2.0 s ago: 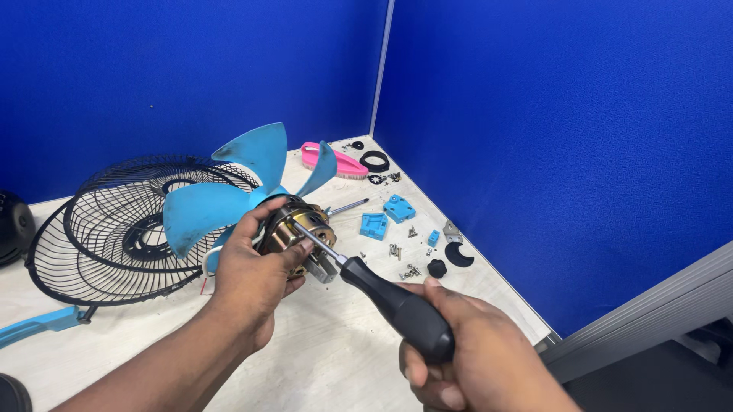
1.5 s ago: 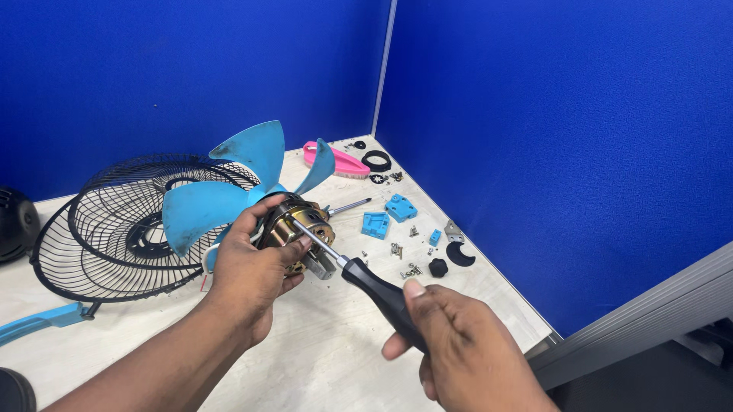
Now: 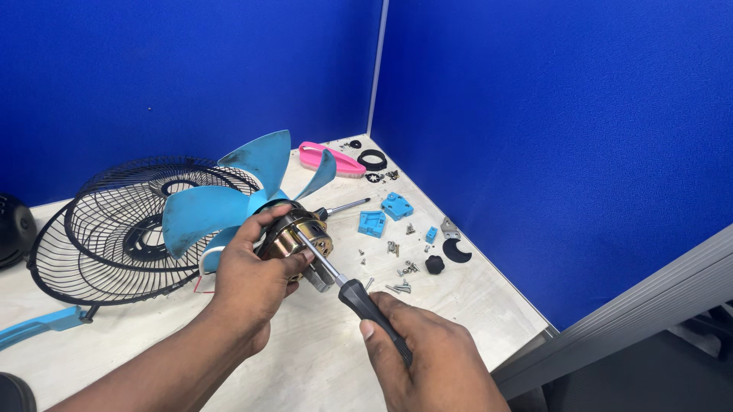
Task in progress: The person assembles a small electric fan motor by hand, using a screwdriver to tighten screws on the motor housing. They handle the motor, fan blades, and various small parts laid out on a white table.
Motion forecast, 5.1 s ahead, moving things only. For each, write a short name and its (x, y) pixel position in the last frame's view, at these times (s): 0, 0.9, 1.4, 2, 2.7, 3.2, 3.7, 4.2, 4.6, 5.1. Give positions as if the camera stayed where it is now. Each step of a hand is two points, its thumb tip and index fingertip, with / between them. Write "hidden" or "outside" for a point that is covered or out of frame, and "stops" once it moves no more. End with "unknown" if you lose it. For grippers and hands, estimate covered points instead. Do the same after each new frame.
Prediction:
fan motor with blue blades: (286, 232) (279, 241) (267, 251) (245, 230) (189, 286) (222, 297) (236, 306) (215, 313) (191, 324) (191, 324)
black-handled screwdriver: (355, 298) (351, 307) (341, 320) (397, 285) (345, 329) (348, 314) (350, 309) (347, 311) (328, 313) (292, 334)
left hand: (311, 254)/(289, 213) (307, 264)/(285, 225) (298, 278)/(276, 236) (244, 209)/(222, 188) (171, 242)/(205, 265) (201, 270)/(231, 290) (215, 275)/(208, 305) (182, 285)/(207, 323) (118, 340)/(141, 339) (126, 358)/(134, 361)
right hand: (367, 325)/(379, 301) (355, 345)/(360, 305) (348, 351)/(349, 318) (396, 303)/(409, 288) (357, 347)/(366, 333) (355, 337)/(367, 323) (362, 336)/(371, 324) (369, 351)/(378, 313) (341, 349)/(353, 301) (259, 329)/(275, 277)

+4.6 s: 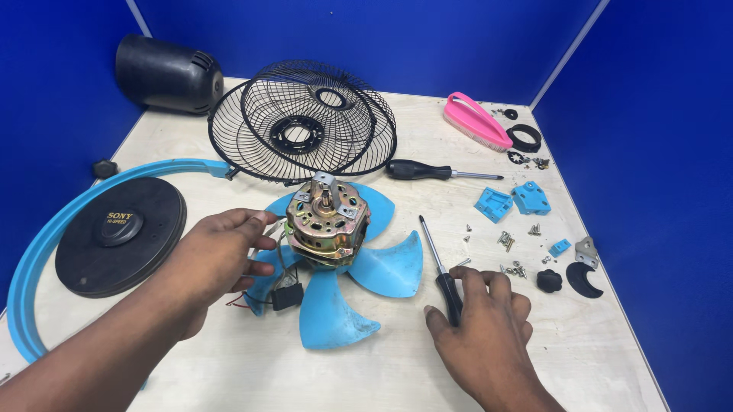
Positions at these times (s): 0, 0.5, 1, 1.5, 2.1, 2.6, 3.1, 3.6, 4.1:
fan motor with blue blades: (325, 231) (325, 231) (310, 231) (315, 235) (322, 232) (311, 234) (314, 234) (305, 232) (302, 231)
black-handled screwdriver: (447, 284) (417, 292) (365, 305) stops
black round Sony cover disc: (120, 233) (120, 233) (120, 233) (120, 233) (120, 233) (157, 245) (172, 242) (183, 237) (195, 241)
left hand: (262, 216)/(275, 222) (263, 234)/(265, 238) (299, 243)/(309, 203) (290, 249)/(294, 208) (195, 282)/(154, 248) (227, 317)/(195, 270) (193, 290)/(138, 243) (186, 272)/(107, 235) (209, 293)/(160, 237)
right hand: (432, 319)/(459, 279) (371, 264)/(401, 222) (326, 256)/(344, 202) (337, 263)/(357, 209) (356, 260)/(385, 219) (345, 259)/(370, 216) (345, 259)/(378, 207) (322, 253)/(372, 198) (304, 263)/(348, 185)

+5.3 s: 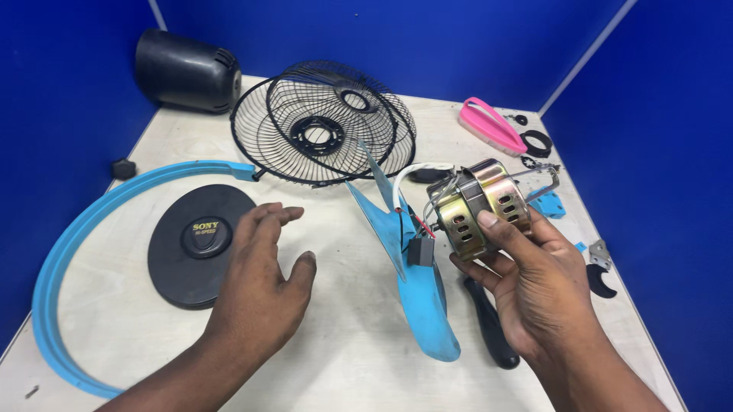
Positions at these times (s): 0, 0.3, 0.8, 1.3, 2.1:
fan motor with blue blades: (470, 215) (502, 180) (527, 126) (512, 92) (502, 90)
left hand: (310, 260)/(295, 211) (410, 231)/(410, 190) (437, 163)/(448, 172) (445, 140)/(450, 146) (462, 147)/(451, 136)
right hand: (486, 221)/(487, 200) (507, 189)/(544, 153) (519, 137)/(570, 94) (500, 109)/(542, 63) (504, 109)/(535, 60)

